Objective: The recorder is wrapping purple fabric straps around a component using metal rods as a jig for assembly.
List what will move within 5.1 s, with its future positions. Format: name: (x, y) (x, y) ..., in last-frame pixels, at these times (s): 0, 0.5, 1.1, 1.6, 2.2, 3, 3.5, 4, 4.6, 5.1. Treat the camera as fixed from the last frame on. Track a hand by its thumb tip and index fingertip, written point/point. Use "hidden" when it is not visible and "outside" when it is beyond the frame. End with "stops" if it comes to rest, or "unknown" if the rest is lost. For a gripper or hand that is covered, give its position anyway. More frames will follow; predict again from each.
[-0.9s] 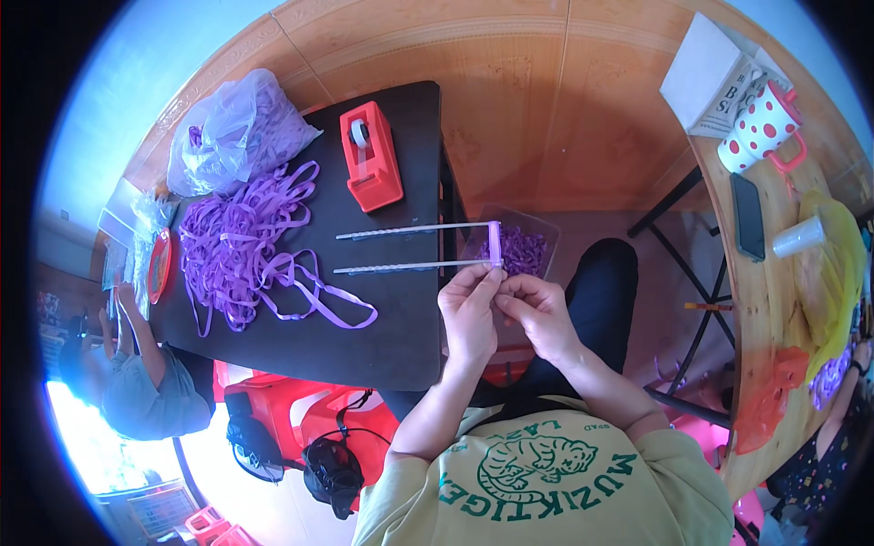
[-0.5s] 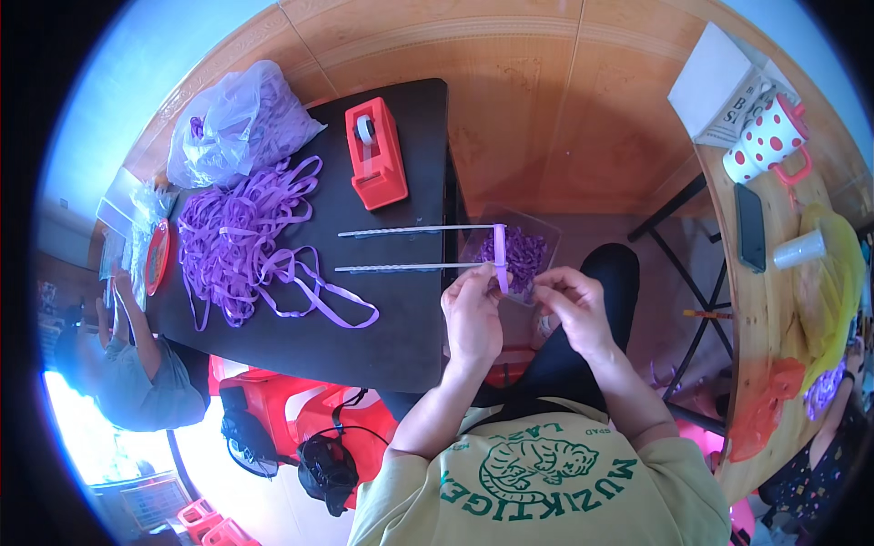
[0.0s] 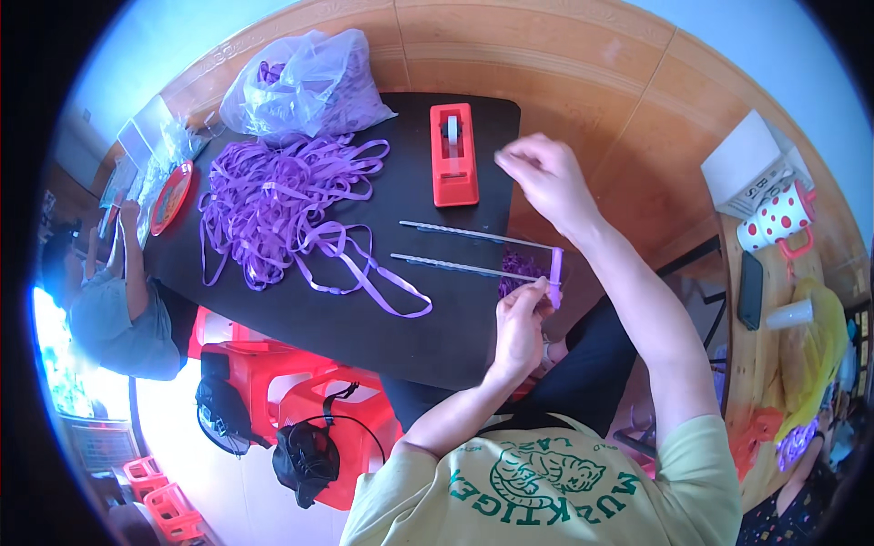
coiled purple strap bundle: (556, 274) (559, 292) (557, 282) (555, 274) (551, 277) (552, 275) (549, 278) (551, 278) (553, 272) (557, 284)
left hand: (538, 284)/(551, 287) (545, 283)/(560, 282) (548, 289)/(562, 282) (527, 270)/(545, 285) (525, 266)/(541, 271) (541, 262)/(546, 275) (533, 273)/(542, 279) (542, 284)/(548, 284) (549, 278)/(552, 273) (554, 277)/(557, 271)
right hand: (504, 158)/(507, 163) (455, 148)/(451, 158) (465, 193)/(471, 198) (564, 243)/(567, 251) (565, 267)/(561, 277) (566, 272)/(564, 276) (545, 279)/(534, 275) (534, 275)/(526, 275) (556, 246)/(539, 245) (553, 266)/(559, 264)

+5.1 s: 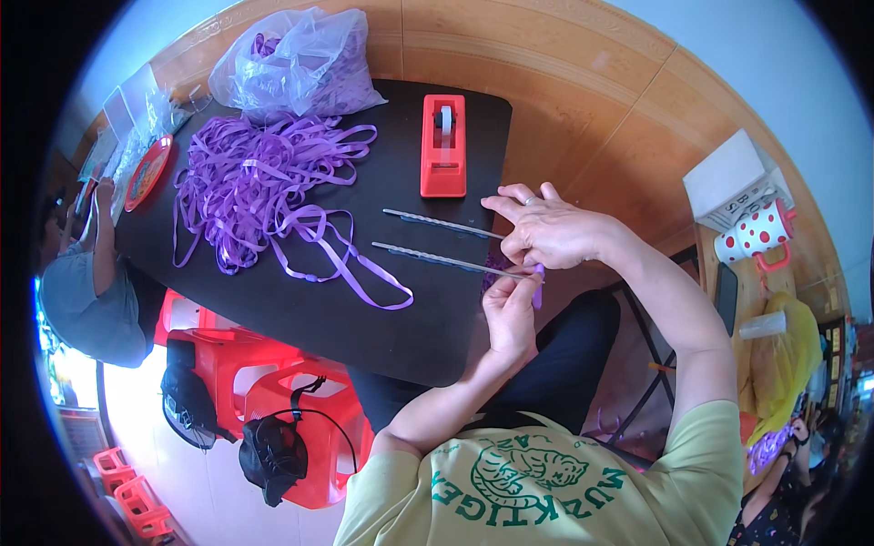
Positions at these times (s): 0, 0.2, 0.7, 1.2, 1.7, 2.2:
coiled purple strap bundle: (538, 284) (538, 283) (537, 274) (532, 278) (540, 274) (543, 262)
left hand: (535, 277)/(538, 271) (534, 275)/(538, 274) (527, 279)/(531, 278) (526, 281)/(529, 278) (545, 323)/(556, 329) (454, 387)/(463, 373)
right hand: (535, 266)/(541, 263) (538, 265)/(545, 262) (554, 277)/(553, 270) (520, 263)/(516, 260) (540, 259)/(545, 244) (550, 255)/(549, 246)

